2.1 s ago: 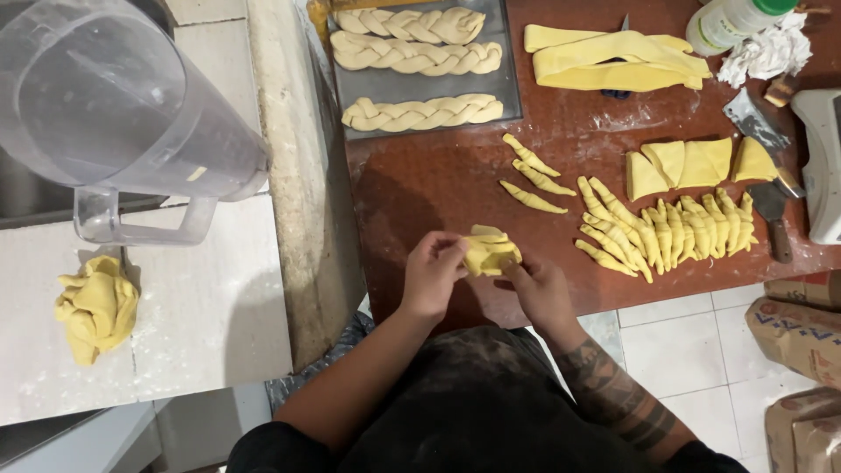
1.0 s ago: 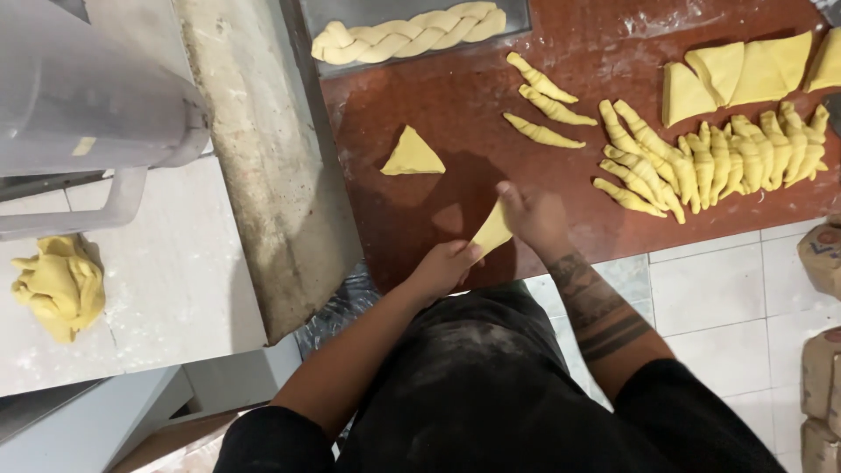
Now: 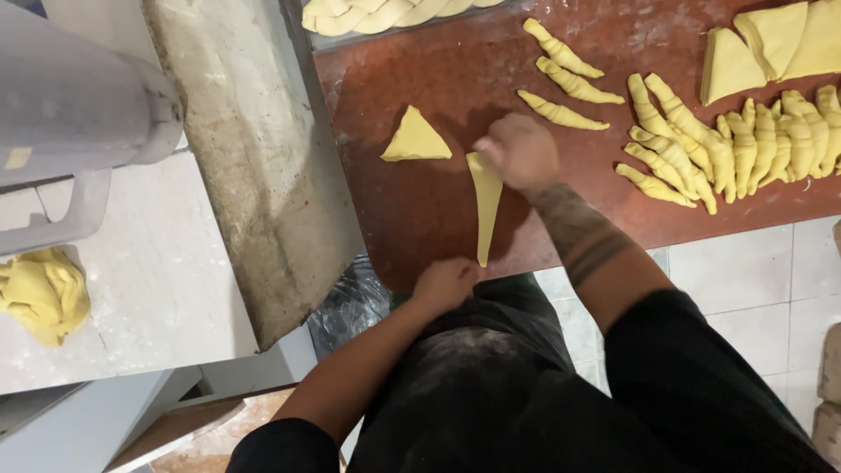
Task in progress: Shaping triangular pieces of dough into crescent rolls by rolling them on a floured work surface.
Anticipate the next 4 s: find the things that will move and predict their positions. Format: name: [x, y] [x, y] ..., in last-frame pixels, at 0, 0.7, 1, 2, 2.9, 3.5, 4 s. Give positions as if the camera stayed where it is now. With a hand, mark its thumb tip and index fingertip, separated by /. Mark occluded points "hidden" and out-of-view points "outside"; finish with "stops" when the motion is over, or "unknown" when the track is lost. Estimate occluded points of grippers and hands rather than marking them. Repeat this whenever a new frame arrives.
yellow dough triangle: [486, 200] [494, 195] [494, 199] [474, 250] [488, 190] [468, 253] [477, 207]
left hand: [476, 266]/[472, 273] [472, 174]/[477, 164] [463, 184]/[472, 163] [475, 279]/[478, 281] [486, 249]/[491, 259] [474, 272]/[477, 271] [486, 262]/[490, 263]
right hand: [483, 140]/[499, 135] [520, 182]/[519, 162] [516, 191]/[523, 166] [434, 186]/[464, 130] [503, 120]/[510, 93] [441, 205]/[477, 154] [504, 197]/[506, 183]

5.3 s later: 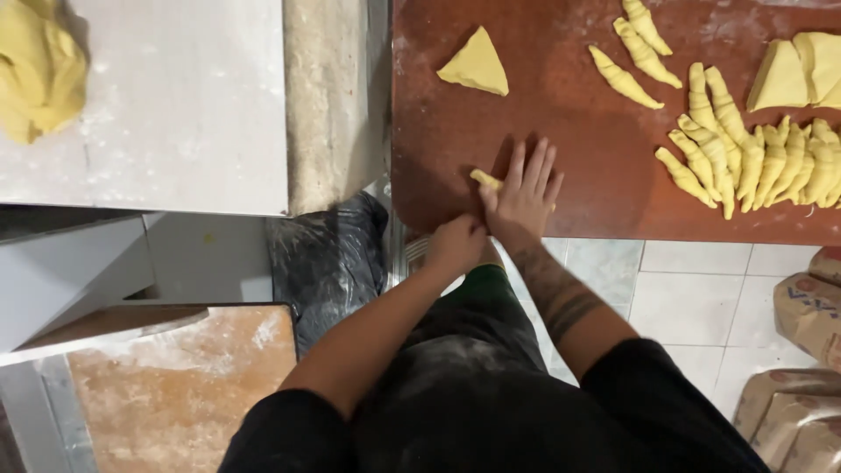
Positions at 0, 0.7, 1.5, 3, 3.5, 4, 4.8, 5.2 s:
yellow dough triangle: [494, 181] [522, 202] [644, 133] stops
yellow dough triangle: [476, 66] [476, 66] [465, 71] [558, 119] [544, 131] [524, 140] [531, 126] [544, 117]
left hand: [481, 228]/[479, 233] [420, 256]/[419, 250] [470, 102]/[461, 100] [552, 134]/[538, 130] [533, 164]/[531, 183] [520, 198]/[528, 213] [504, 104]/[501, 102] [510, 126]/[512, 116]
right hand: [479, 186]/[520, 146] [540, 207]/[544, 192] [480, 92]/[487, 72] [556, 97]/[546, 103] [534, 89]/[543, 102] [498, 100]/[524, 93] [552, 105]/[551, 92] [566, 124]/[567, 98]

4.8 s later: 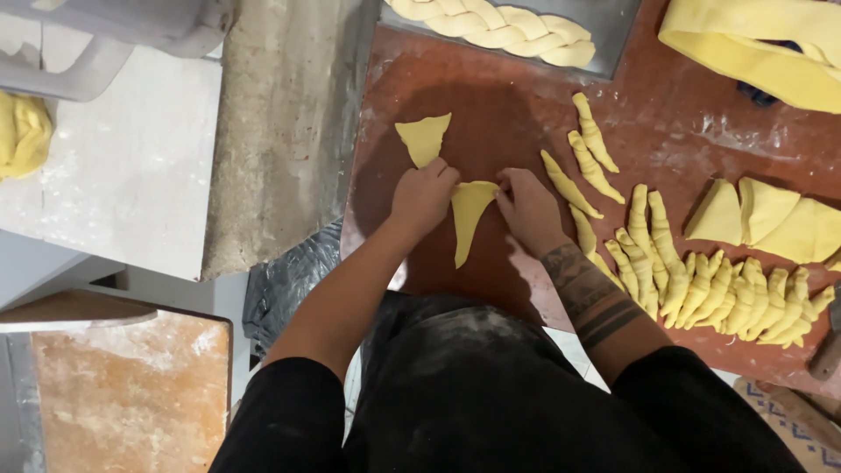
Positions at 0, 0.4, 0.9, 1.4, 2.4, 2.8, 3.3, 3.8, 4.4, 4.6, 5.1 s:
yellow dough triangle: [469, 213] [472, 214] [466, 209] [450, 259] [475, 195] [459, 229] [449, 224] [474, 175] [442, 217] [441, 215] [441, 240]
left hand: [452, 185]/[450, 183] [447, 211]/[451, 202] [466, 250]/[449, 242] [447, 278]/[448, 279] [462, 250]/[466, 252] [449, 262]/[461, 274] [447, 272]/[456, 276] [459, 238]/[470, 245] [434, 254]/[441, 273] [412, 285]/[419, 292] [364, 333]/[369, 328]
right hand: [498, 193]/[499, 182] [499, 220]/[502, 197] [477, 173]/[487, 153] [417, 209]/[453, 164] [481, 194]/[488, 179] [443, 168]/[477, 137] [443, 224]/[467, 190] [475, 192]/[483, 171] [421, 219]/[455, 180] [439, 188]/[469, 145] [418, 223]/[456, 193]

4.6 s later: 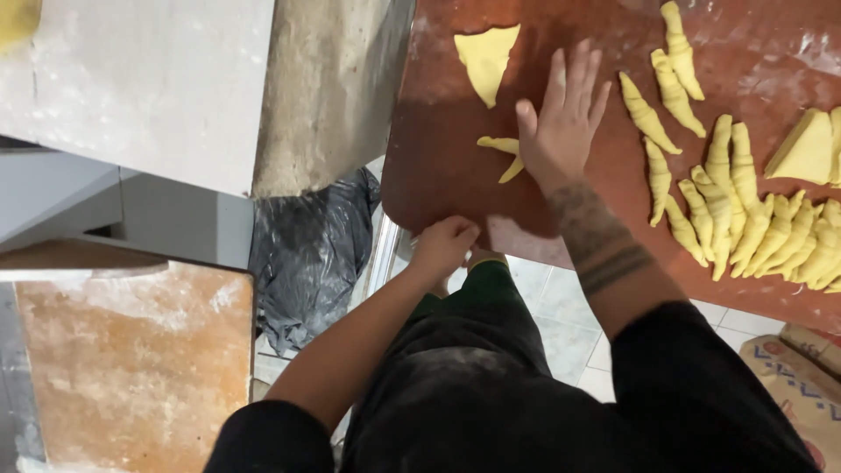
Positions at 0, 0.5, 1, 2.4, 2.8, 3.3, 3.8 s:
yellow dough triangle: [509, 148] [504, 179] [486, 205] [734, 95] stops
yellow dough triangle: [486, 59] [486, 59] [486, 59] [564, 162] [548, 157] [536, 133] [517, 132]
left hand: [473, 230]/[477, 239] [411, 286]/[413, 283] [448, 240]/[443, 218] [564, 154]/[567, 125] [549, 172]/[543, 178] [512, 201]/[515, 211] [515, 216]/[516, 231]
right hand: [515, 111]/[553, 60] [481, 158]/[530, 120] [493, 223]/[500, 197] [600, 134]/[581, 138] [570, 103]/[571, 120] [533, 66]/[556, 66] [484, 74]/[511, 52]

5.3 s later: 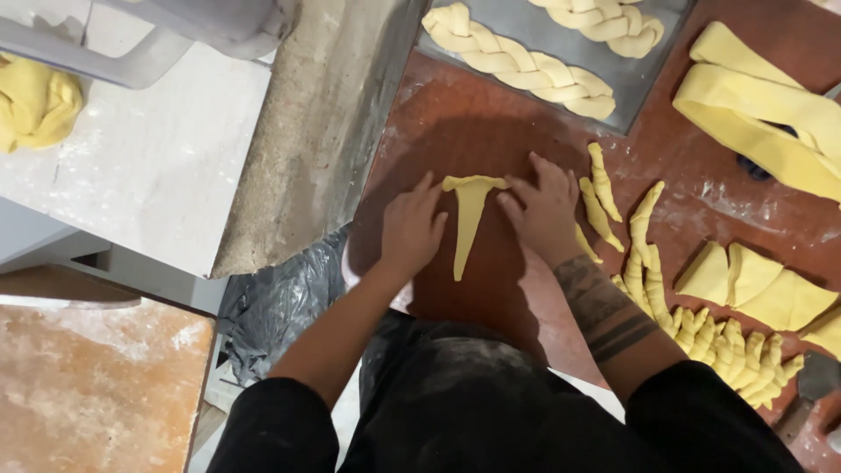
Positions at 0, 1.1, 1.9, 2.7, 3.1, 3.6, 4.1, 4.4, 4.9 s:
yellow dough triangle: [470, 208] [460, 273] [473, 190] [454, 241] [438, 263] [440, 293] [435, 311] [467, 300] [597, 216]
left hand: [441, 214]/[437, 191] [449, 302]/[453, 302] [450, 272]/[453, 276] [441, 294]/[443, 291] [428, 315]/[434, 316] [351, 372]/[349, 366] [346, 356]/[346, 351] [355, 325]/[351, 319] [376, 299]/[366, 301]
right hand: [503, 197]/[510, 173] [444, 216]/[462, 179] [466, 139]/[482, 106] [424, 223]/[453, 187] [401, 277]/[427, 231] [392, 330]/[410, 271] [433, 330]/[432, 305] [470, 326]/[476, 300] [637, 247]/[654, 219]

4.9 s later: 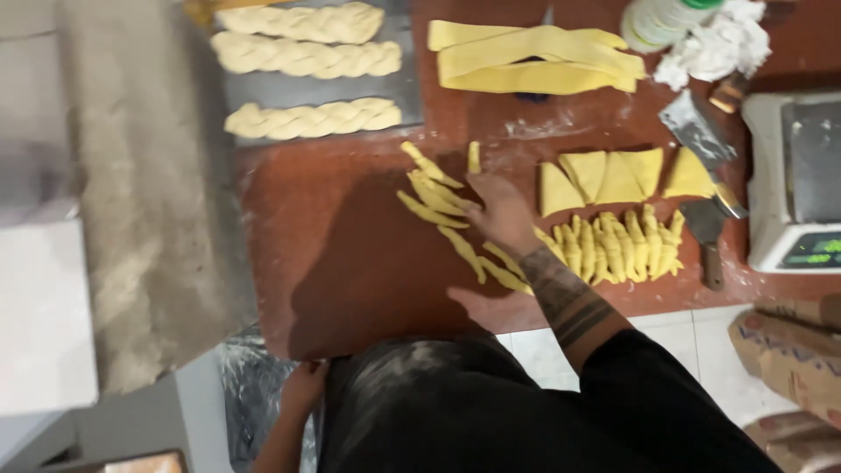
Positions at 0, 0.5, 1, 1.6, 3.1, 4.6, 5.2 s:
yellow dough triangle: [557, 192] [551, 203] [439, 233] [449, 228] [377, 279] [376, 275] [368, 266]
yellow dough triangle: hidden hidden [442, 223] [379, 217] [335, 198] stops
left hand: [325, 361]/[323, 368] [331, 347]/[324, 358] [430, 238]/[422, 227] [358, 215]/[358, 210] [353, 353]/[360, 365] [345, 262]/[352, 248] [373, 309]/[363, 309]
right hand: [467, 203]/[468, 175] [552, 202]/[559, 189] [443, 221]/[444, 212] [457, 219]/[456, 219] [360, 219]/[383, 227] [395, 272]/[398, 249] [346, 221]/[350, 193]

